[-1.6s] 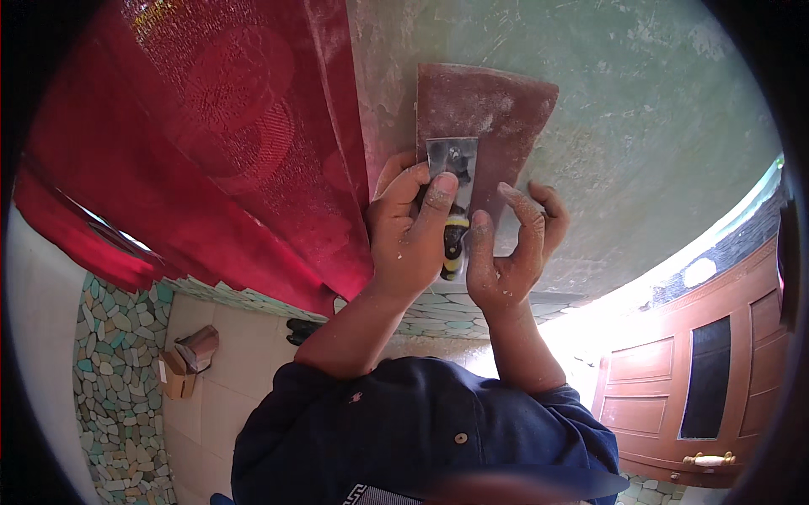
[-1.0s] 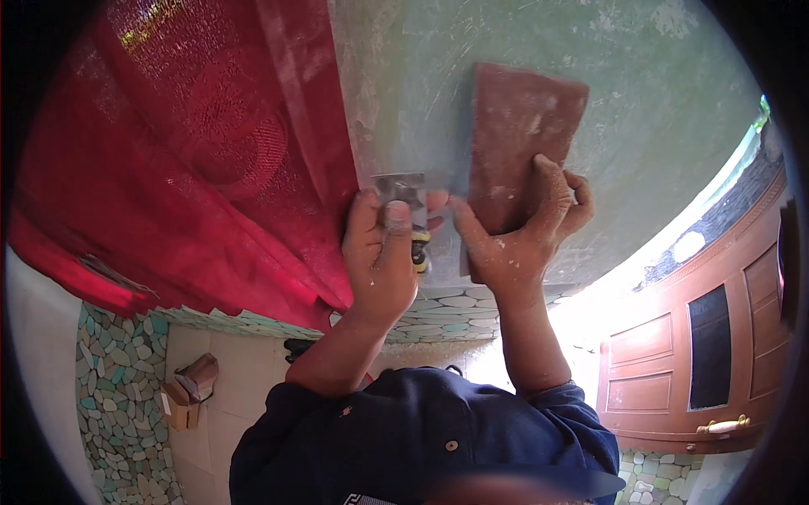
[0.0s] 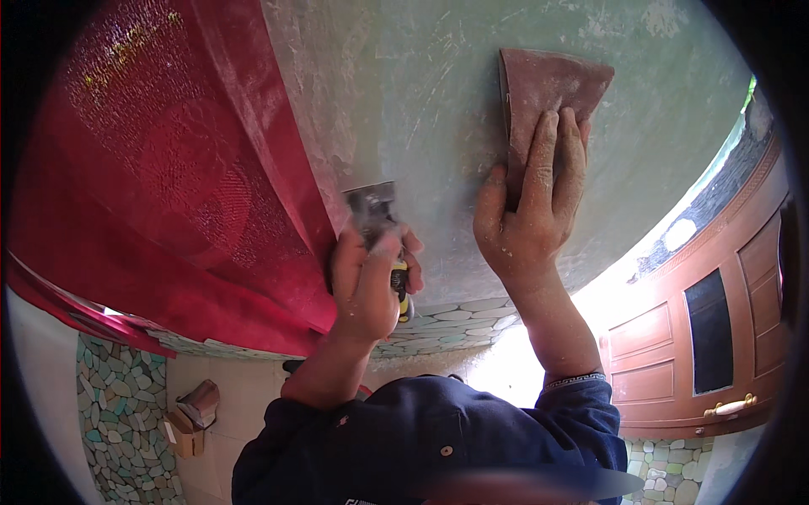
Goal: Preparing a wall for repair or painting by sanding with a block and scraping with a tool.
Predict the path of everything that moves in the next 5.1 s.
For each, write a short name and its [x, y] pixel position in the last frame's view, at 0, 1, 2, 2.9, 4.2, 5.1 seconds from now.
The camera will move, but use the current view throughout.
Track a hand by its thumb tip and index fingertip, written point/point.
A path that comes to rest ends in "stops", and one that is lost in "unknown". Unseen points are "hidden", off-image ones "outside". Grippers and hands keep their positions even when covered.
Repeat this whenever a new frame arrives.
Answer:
reddish-brown folded sandpaper: [546, 116] [550, 121] [526, 181] [535, 144] [499, 126] hidden
metal scraper with black and yellow handle: [383, 244] [344, 198] [353, 179] [346, 181] [354, 181] [355, 184]
left hand: [387, 232]/[399, 216] [364, 232]/[316, 204] [364, 211]/[362, 195] [360, 211]/[368, 200] stops
right hand: [515, 168]/[551, 113] [520, 173]/[549, 127] [507, 226]/[521, 184] [512, 207]/[526, 154] [492, 184]/[488, 132] outside

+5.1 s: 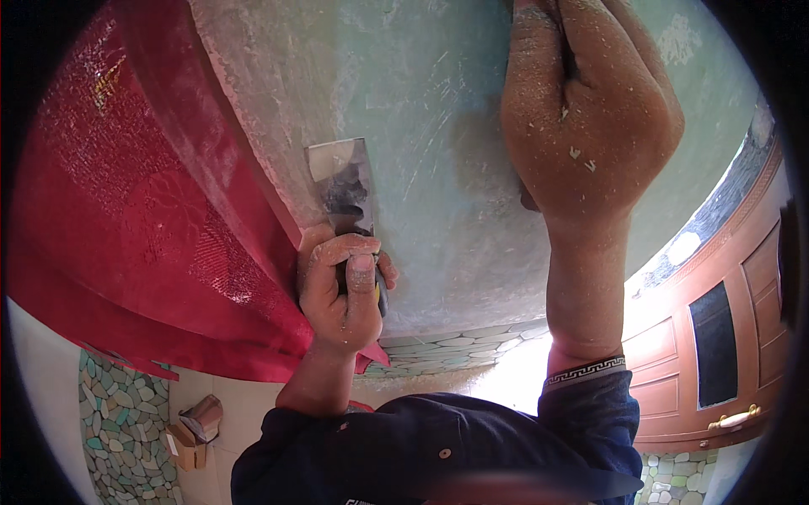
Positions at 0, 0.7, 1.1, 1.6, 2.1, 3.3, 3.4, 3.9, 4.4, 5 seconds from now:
reddish-brown folded sandpaper: hidden [488, 153] [481, 216] [474, 264] hidden hidden [516, 64] [475, 225] [483, 241] [491, 257]
right hand: outside [468, 208]/[470, 163] outside [459, 289]/[459, 262] unknown

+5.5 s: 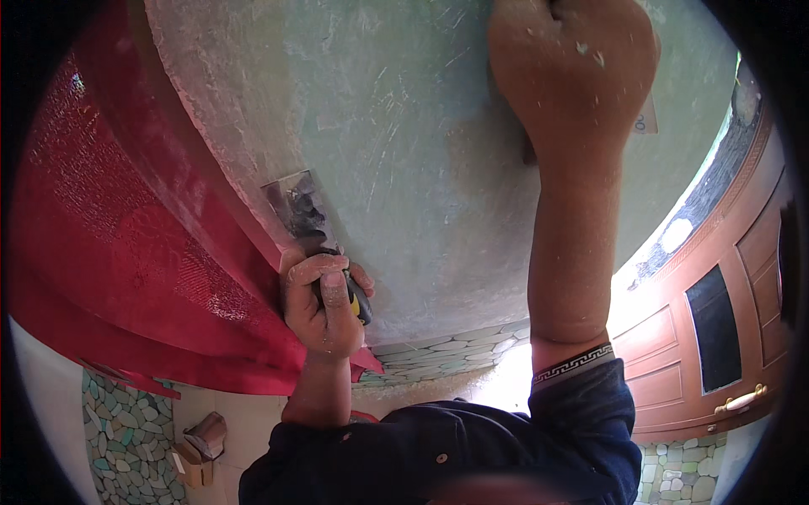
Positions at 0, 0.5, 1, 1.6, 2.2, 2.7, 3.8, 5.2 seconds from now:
reddish-brown folded sandpaper: [479, 246] [488, 227] [488, 223] [487, 217] [472, 217] [477, 222] [536, 79] [531, 108]
right hand: outside [480, 270]/[479, 232] [531, 16]/outside [477, 260]/[478, 223] [452, 275]/[463, 234] [470, 287]/[475, 237] [524, 153]/[525, 91] [524, 175]/[531, 112]

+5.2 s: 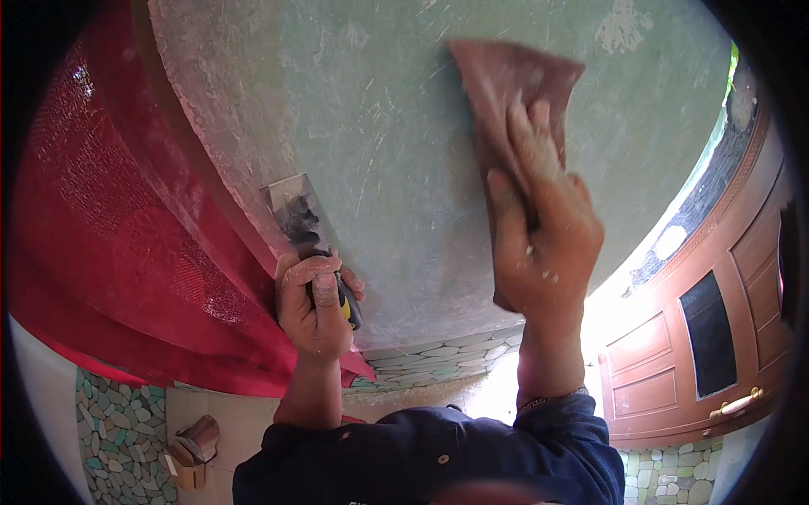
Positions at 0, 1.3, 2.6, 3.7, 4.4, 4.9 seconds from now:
reddish-brown folded sandpaper: [516, 114] [483, 182] [458, 233] [437, 262] [536, 30] [467, 273]
right hand: [509, 181]/[516, 118] [485, 243]/[479, 180] [469, 292]/[457, 239] [441, 300]/[436, 264] [532, 16]/outside [464, 301]/[464, 271]

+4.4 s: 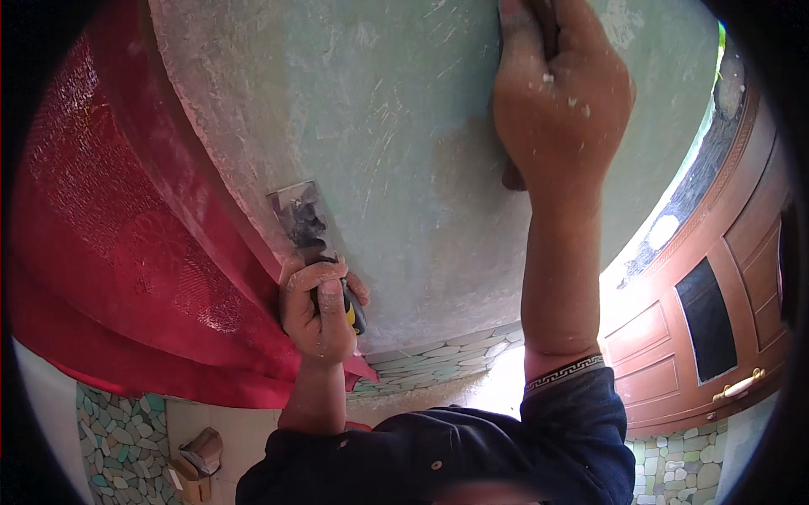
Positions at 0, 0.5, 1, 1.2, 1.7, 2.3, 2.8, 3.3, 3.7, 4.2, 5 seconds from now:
reddish-brown folded sandpaper: [537, 32] [469, 270] [554, 76] [547, 81] [521, 180] [502, 251] [598, 57] [558, 123] [536, 181] [613, 31] [494, 257]
right hand: [534, 18]/outside [467, 299]/[466, 268] [553, 97]/[565, 22] [553, 99]/[563, 32] [517, 236]/[522, 188] [499, 283]/[498, 250] [597, 91]/[600, 22] [567, 187]/[562, 128] [541, 239]/[535, 186] [621, 53]/outside [506, 291]/[498, 255]

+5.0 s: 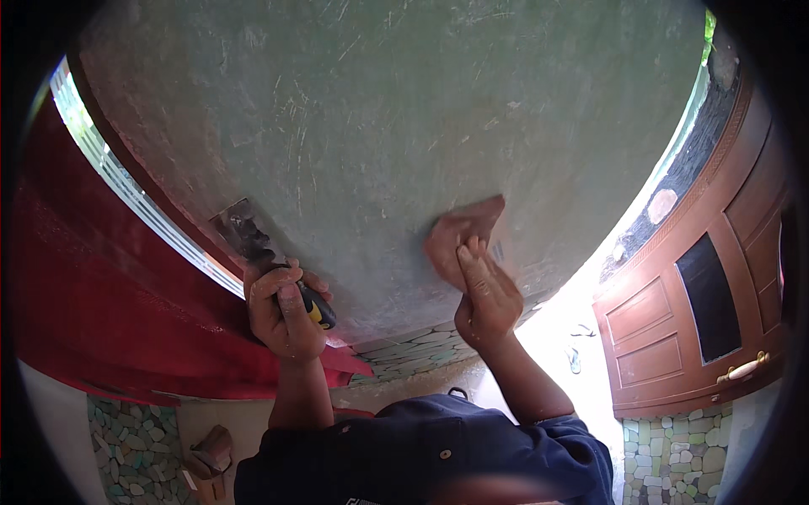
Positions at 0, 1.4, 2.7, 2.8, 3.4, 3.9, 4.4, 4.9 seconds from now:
reddish-brown folded sandpaper: [465, 242] [482, 169] [473, 198] [493, 109] [540, 35] [516, 193] outside [547, 86]
metal scraper with black and yellow handle: [268, 261] [266, 270] [268, 270] [269, 271] [269, 270] [276, 271] stops
right hand: [481, 278]/[467, 242] [496, 228]/[479, 178] [496, 251]/[478, 206] [525, 193]/[498, 118] [551, 100]/[542, 30] [513, 257]/[506, 203] [572, 40]/outside [554, 179]/[538, 101]

